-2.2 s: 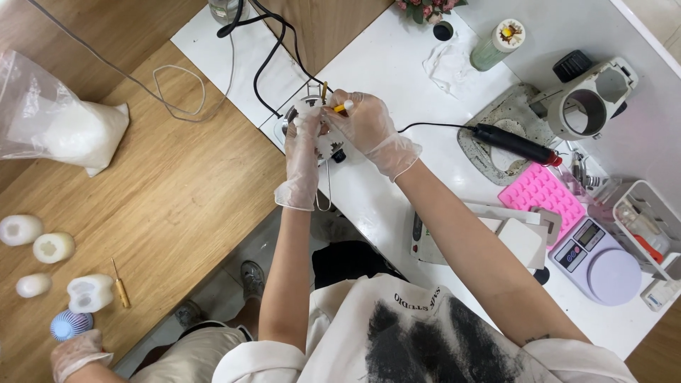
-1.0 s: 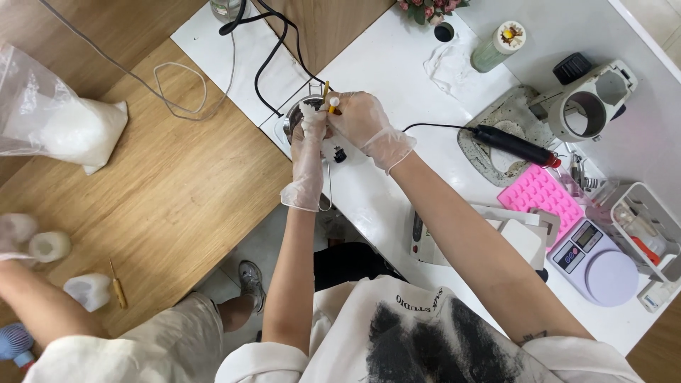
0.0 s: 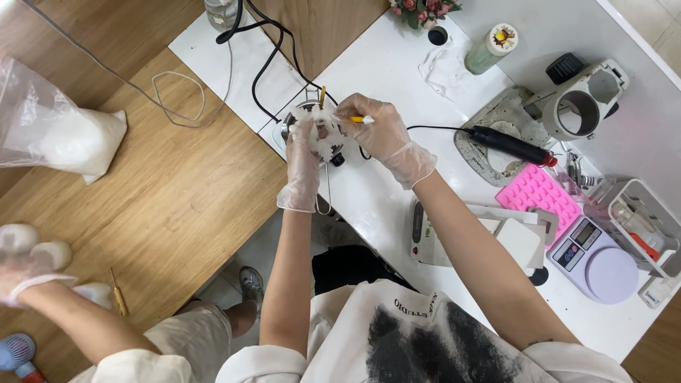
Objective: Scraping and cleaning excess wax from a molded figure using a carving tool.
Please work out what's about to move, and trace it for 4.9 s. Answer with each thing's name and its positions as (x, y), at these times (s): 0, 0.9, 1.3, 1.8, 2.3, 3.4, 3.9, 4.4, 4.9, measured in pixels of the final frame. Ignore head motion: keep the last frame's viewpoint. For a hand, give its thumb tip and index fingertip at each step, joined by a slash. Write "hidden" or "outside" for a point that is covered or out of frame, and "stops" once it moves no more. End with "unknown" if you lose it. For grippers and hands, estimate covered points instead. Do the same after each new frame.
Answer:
yellow carving tool with white tips: (356, 119) (352, 131) (351, 123) (348, 122) (343, 114) (341, 108) (339, 109) (339, 97) (338, 98)
left hand: (301, 119)/(309, 118) (318, 118)/(308, 115) (318, 122)/(307, 118) (316, 119)/(307, 114) (322, 120)/(309, 115) stops
right hand: (338, 120)/(341, 112) (336, 124)/(347, 126) (333, 116)/(342, 123) (332, 115)/(342, 120) (324, 110)/(332, 118) (322, 104)/(332, 111) (320, 106)/(329, 111) (323, 95)/(329, 104) (319, 95)/(327, 104)

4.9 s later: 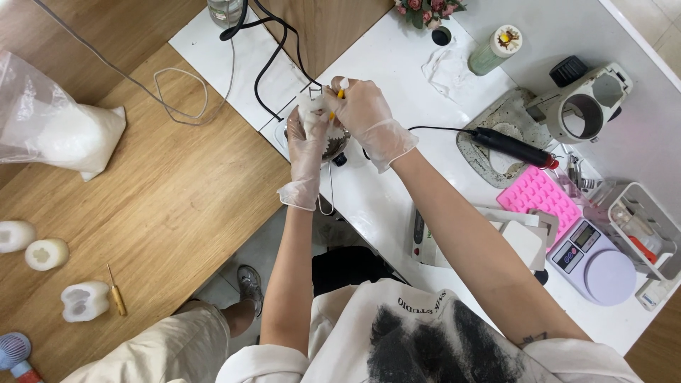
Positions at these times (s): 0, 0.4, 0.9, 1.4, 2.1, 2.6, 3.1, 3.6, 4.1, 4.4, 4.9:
white molded wax figure: (316, 111) (316, 111) (320, 117) (321, 121) (316, 126) (315, 124) (315, 122) (313, 119) (315, 120) (309, 121) (305, 122)
yellow carving tool with white tips: (340, 94) (348, 98) (358, 112) (353, 116) (342, 116) (342, 120) (344, 121) (344, 129) (344, 125) (339, 127) (395, 121)
left hand: (326, 115)/(309, 104) (325, 114)/(313, 104) (311, 110)/(312, 104) (309, 113)/(318, 107) (308, 123)/(311, 118) (309, 123)/(310, 118) (305, 120)/(302, 108) (315, 123)/(303, 111) (312, 120)/(305, 110) (301, 123)/(301, 117) (278, 125)/(299, 116)
right hand: (322, 91)/(330, 100) (332, 92)/(337, 100) (344, 112)/(351, 108) (339, 116)/(343, 114) (329, 117)/(335, 120) (328, 119)/(331, 119) (325, 116)/(335, 116) (331, 116)/(341, 125) (328, 117)/(343, 123) (323, 119)/(333, 124) (391, 104)/(392, 121)

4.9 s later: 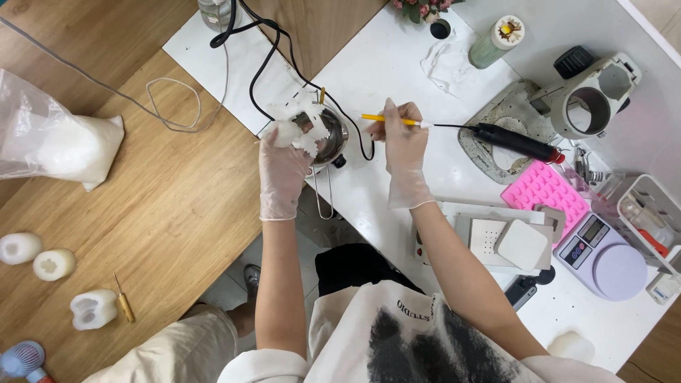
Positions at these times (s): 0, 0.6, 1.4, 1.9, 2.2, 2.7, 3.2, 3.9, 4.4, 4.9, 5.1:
white molded wax figure: (300, 123) (305, 131) (496, 189) (530, 206) (518, 202) (333, 143) (273, 136) (510, 180) (576, 205) (587, 248) (609, 262)
yellow carving tool with white tips: (394, 119) (356, 134) (538, 194) (569, 228) (557, 222) (396, 142) (317, 130) (573, 206) (604, 255) outside outside
left hand: (272, 128)/(294, 117) (280, 132)/(297, 123) (509, 167)/(515, 173) (523, 176)/(533, 186) (531, 198)/(522, 167) (310, 130)/(308, 104) (244, 133)/(246, 106) (509, 156)/(513, 137) (540, 173)/(585, 203) (584, 197)/(625, 204) (611, 212)/(648, 215)
right hand: (389, 102)/(390, 119) (353, 125)/(356, 133) (508, 179)/(523, 192) (543, 207)/(554, 220) (531, 205)/(541, 211) (398, 116)/(388, 135) (309, 128)/(308, 113) (538, 184)/(558, 201) (570, 235)/(591, 260) outside outside

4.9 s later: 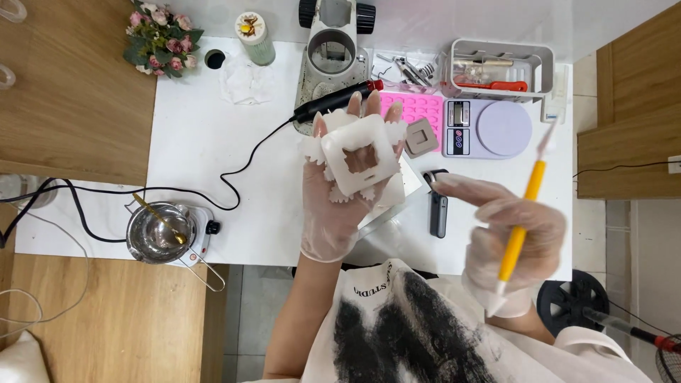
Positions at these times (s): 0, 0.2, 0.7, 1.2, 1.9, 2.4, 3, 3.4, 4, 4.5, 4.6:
white molded wax figure: (359, 155) (367, 160) (365, 163) (324, 170) (184, 212) (134, 232) (134, 235) (130, 239) (130, 239) (136, 237) (135, 237)
yellow carving tool with white tips: (521, 221) (570, 225) (509, 208) (442, 202) (276, 196) (206, 244) (188, 246) (197, 246) (190, 245) (188, 240) (190, 240)
left hand: (313, 121)/(354, 94) (324, 124)/(365, 94) (319, 127)/(352, 88) (276, 143)/(300, 99) (128, 216)/(133, 170) (87, 237)/(87, 203) (94, 237)/(105, 211) (86, 241)/(102, 216) (89, 238)/(101, 213) (100, 235)/(108, 211) (99, 235)/(108, 211)
right hand: (474, 224)/(483, 217) (590, 242)/(549, 197) (468, 193)/(467, 191) (403, 193)/(402, 185) (248, 197)/(245, 195) (180, 249)/(168, 247) (175, 248)/(155, 245) (198, 249)/(157, 244) (181, 251)/(154, 248) (183, 245)/(153, 245) (183, 243)/(155, 242)

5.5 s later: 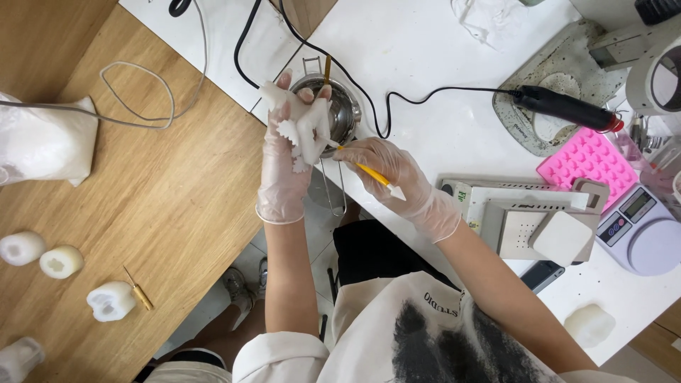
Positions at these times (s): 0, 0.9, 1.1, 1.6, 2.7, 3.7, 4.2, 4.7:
yellow carving tool with white tips: (368, 170) (378, 174) (375, 175) (373, 172) (374, 165) (376, 146) (381, 122) (380, 126)
left hand: (280, 101)/(288, 73) (287, 101)/(313, 88) (289, 105)/(311, 98) (281, 104)/(316, 100) (285, 106)/(313, 103) (275, 92)/(301, 89) (289, 93)/(308, 83) (294, 97)/(306, 81)
right hand: (351, 163)/(338, 149) (353, 167)/(346, 159) (349, 171)/(340, 162) (350, 162)/(343, 151) (351, 158)/(344, 147) (352, 141)/(341, 141) (367, 115)/(351, 125) (366, 117)/(350, 127)

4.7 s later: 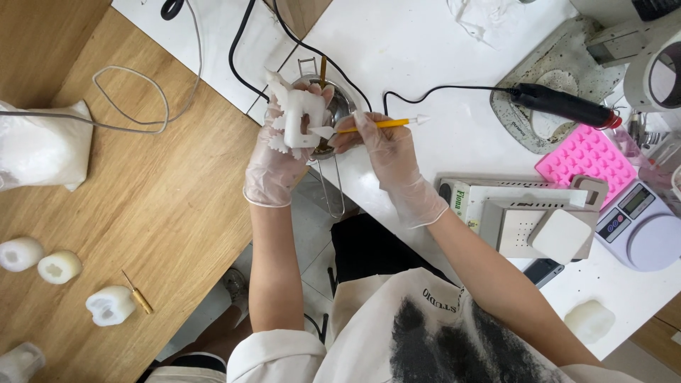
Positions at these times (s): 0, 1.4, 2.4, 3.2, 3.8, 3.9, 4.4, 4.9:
white molded wax figure: (299, 117) (300, 111) (303, 109) (293, 101) (296, 104) (297, 105) (284, 110) (296, 121)
yellow carving tool with white tips: (375, 126) (376, 127) (369, 153) (346, 166) (359, 156) (354, 160) (375, 151) (362, 158)
left hand: (287, 98)/(299, 82) (291, 92)/(299, 74) (280, 82)/(315, 79) (276, 83)/(291, 72) (271, 86)/(295, 77) (272, 83)/(297, 76) (277, 100)/(291, 87) (287, 115)/(305, 102)
right hand: (361, 117)/(344, 127) (366, 119)/(347, 124) (343, 142)/(348, 141) (328, 147)/(324, 134) (341, 142)/(340, 133) (335, 142)/(333, 131) (356, 141)/(362, 132) (343, 150)/(348, 147)

